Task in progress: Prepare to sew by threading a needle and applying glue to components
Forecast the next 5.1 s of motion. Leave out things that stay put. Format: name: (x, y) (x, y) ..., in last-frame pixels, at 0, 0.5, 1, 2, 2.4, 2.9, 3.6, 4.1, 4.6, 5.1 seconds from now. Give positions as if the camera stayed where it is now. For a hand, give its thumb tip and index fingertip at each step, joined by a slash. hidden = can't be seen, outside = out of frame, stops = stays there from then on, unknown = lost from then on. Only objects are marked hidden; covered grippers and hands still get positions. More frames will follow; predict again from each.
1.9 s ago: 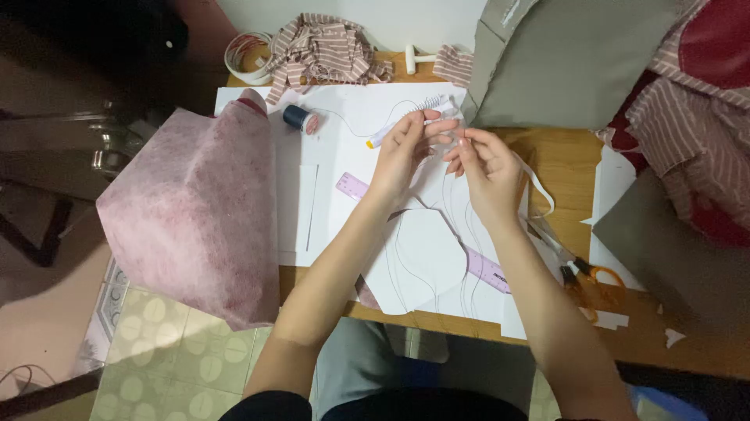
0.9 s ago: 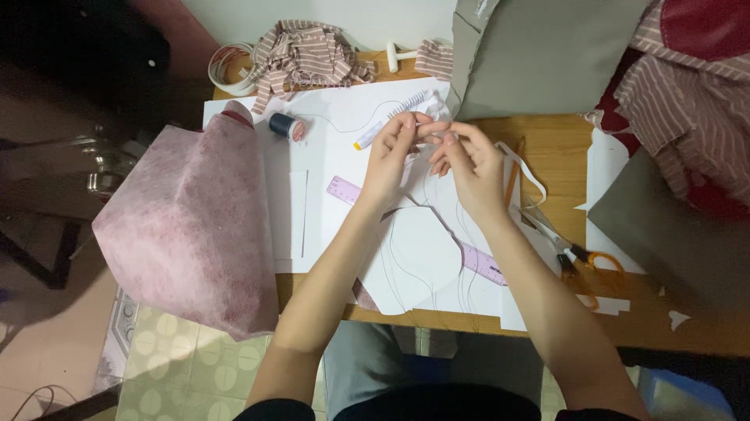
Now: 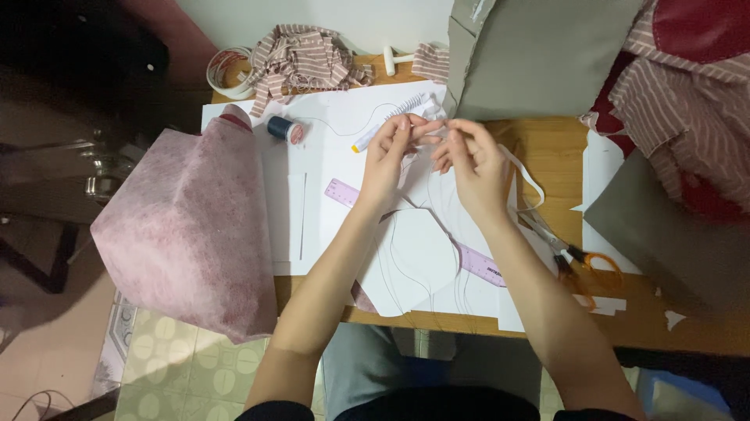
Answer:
sewing needle with dark thread: (443, 126) (441, 132) (444, 130) (445, 126) (446, 129) (440, 132) (424, 144) (420, 145) (425, 147) (432, 181)
left hand: (405, 119)/(423, 121) (405, 118)/(424, 121) (413, 121)/(430, 123) (417, 123)/(430, 125) (422, 125)/(429, 128) (421, 121)/(430, 126) (418, 122)/(436, 123) (423, 124)/(428, 125) (374, 106)/(391, 103) (303, 111)/(313, 98)
right hand: (457, 134)/(451, 125) (448, 138)/(442, 131) (452, 135)/(446, 130) (458, 129)/(457, 124) (453, 133)/(450, 128) (452, 135)/(451, 129) (429, 150)/(428, 145) (425, 150)/(423, 143) (436, 148)/(432, 145) (448, 176)/(438, 174)

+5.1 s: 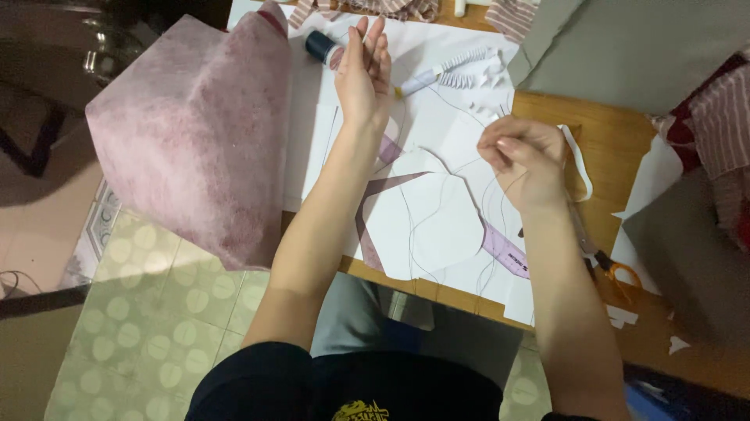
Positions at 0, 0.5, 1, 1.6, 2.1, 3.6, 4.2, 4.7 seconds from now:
dark thread spool with pink end: (323, 49) (323, 49) (323, 49) hidden hidden (368, 39) (367, 44) (358, 39)
left hand: (351, 30)/(364, 19) (339, 28)/(353, 26) (352, 28)/(370, 43) (339, 31)/(340, 38) (356, 37)/(352, 41) (360, 34)/(363, 36) (347, 34)/(363, 62) (359, 52)/(365, 78)
right hand: (502, 144)/(491, 139) (563, 132)/(558, 133) (531, 156)/(525, 156) (509, 158)/(505, 159) (503, 162)/(498, 161) (504, 156)/(499, 155) (509, 152)/(504, 152) (513, 172)/(504, 176)

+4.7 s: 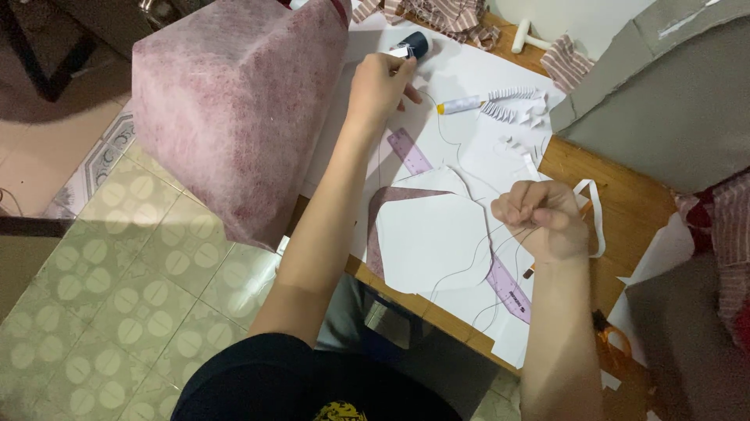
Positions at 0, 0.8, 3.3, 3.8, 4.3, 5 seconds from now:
dark thread spool with pink end: (410, 49) (422, 67) stops
white thread spool with yellow ends: (459, 105) (459, 105) (459, 105) (459, 105) (460, 146) hidden
left hand: (412, 62)/(411, 88) (430, 82)/(417, 101) unknown
right hand: (536, 216)/(526, 217) (612, 210)/(603, 215) (587, 177)/(579, 175) (602, 171)/(589, 167) (547, 156)/(538, 151) (514, 159)/(522, 157)

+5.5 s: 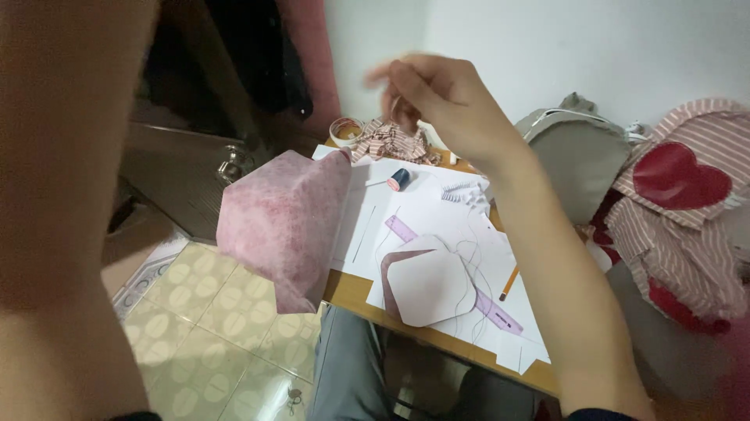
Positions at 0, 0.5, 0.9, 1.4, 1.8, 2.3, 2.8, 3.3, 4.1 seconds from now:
white thread spool with yellow ends: hidden hidden hidden (252, 217) (388, 297) (403, 272) (390, 285) (393, 292) (403, 294)
left hand: (315, 99)/(315, 102) (316, 150)/(318, 155) (374, 180)/(368, 193) (313, 276)/(313, 293) (367, 298)/(362, 302) (363, 320)/(374, 308) (383, 344)/(392, 336) (373, 347)/(380, 344) (382, 340)/(389, 334)
right hand: (395, 71)/(375, 72) (521, 133)/(509, 152) (602, 184)/(596, 194) (532, 267)/(503, 260) (393, 308)/(391, 284) (415, 292)/(426, 275) (400, 302)/(410, 294) (403, 309)/(415, 301) (413, 313)/(425, 303)

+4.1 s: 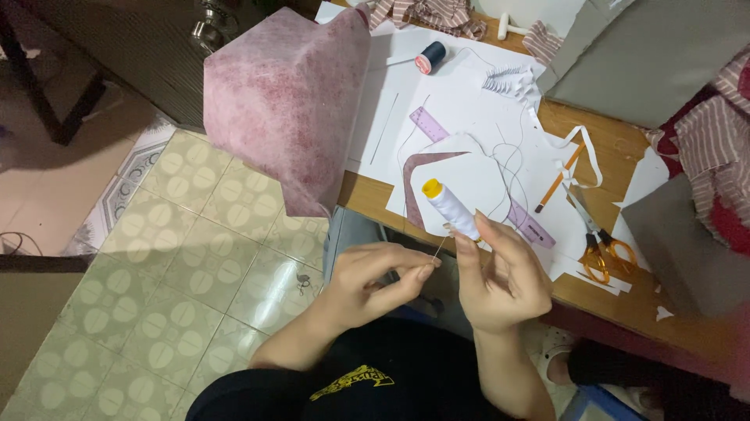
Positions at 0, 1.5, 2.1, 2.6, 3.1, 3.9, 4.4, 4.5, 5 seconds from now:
white thread spool with yellow ends: (451, 209) (462, 214) (461, 212) (458, 215) (482, 177) (537, 89) (542, 91) (543, 91) (536, 90)
sewing needle with dark thread: (441, 247) (443, 245) (440, 246) (435, 245) (461, 210) hidden hidden hidden hidden
left hand: (431, 266)/(441, 261) (430, 257)/(438, 250) (425, 261)/(433, 252) (416, 262)/(426, 252) (450, 212)/(454, 204) (534, 100)/(536, 96) (534, 99)/(543, 61) (534, 98)/(544, 62) (527, 93)/(537, 69)
right hand: (464, 234)/(482, 223) (477, 246)/(491, 227) (475, 243)/(490, 226) (468, 243)/(483, 227) (491, 199)/(503, 187) (554, 103)/(547, 100) (560, 103)/(553, 102) (561, 102)/(553, 102) (553, 104)/(543, 91)

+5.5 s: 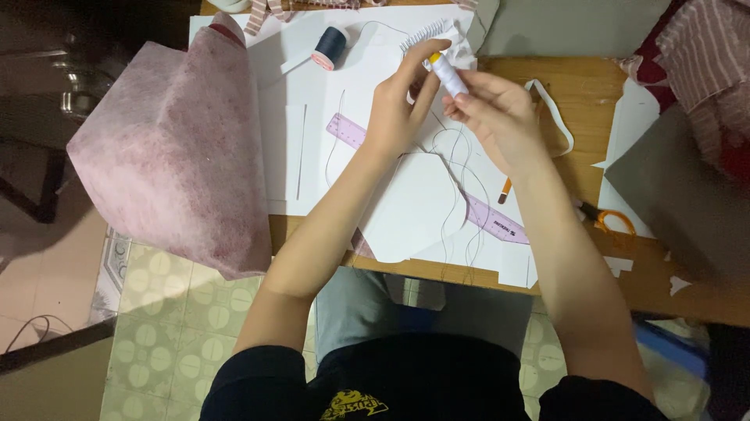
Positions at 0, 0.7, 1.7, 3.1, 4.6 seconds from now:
white thread spool with yellow ends: (448, 75) (480, 52) (473, 57) (473, 60) (456, 60)
left hand: (436, 75)/(445, 49) (444, 78)/(456, 66) (442, 73)/(454, 64) (450, 75)/(457, 53) (454, 80)/(455, 64)
right hand: (459, 98)/(455, 72) (473, 76)/(471, 69) (474, 76)/(463, 69) (485, 69)/(465, 74) (470, 78)/(462, 72)

